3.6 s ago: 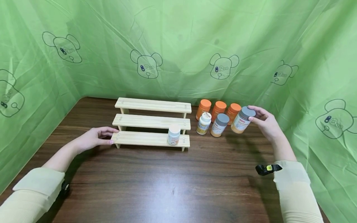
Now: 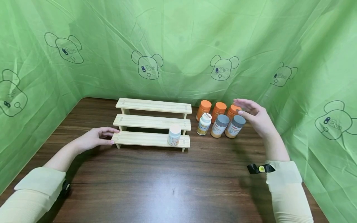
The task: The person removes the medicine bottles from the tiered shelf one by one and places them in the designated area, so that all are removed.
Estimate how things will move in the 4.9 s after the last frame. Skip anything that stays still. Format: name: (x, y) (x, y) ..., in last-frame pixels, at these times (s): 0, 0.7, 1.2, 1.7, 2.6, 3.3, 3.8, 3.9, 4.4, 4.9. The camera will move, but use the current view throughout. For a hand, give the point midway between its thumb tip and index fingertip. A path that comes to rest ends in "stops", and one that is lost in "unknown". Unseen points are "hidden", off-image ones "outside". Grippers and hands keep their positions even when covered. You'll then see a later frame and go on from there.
right hand: (238, 106) (227, 105) (215, 109) (200, 118) (179, 131) (172, 132) (171, 131) (171, 132) (172, 132) (177, 133)

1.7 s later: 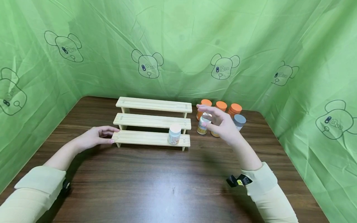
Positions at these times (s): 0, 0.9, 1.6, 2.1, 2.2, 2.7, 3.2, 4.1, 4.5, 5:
small white medicine bottle with pale cap: (175, 135) (175, 135) (174, 135) (174, 135) (174, 135) (175, 136) (180, 136) (196, 137) (201, 138) (204, 139)
right hand: (200, 117) (179, 130) (173, 131) (171, 131) (171, 131) (172, 131) (177, 132) (194, 132) (199, 134) (203, 135)

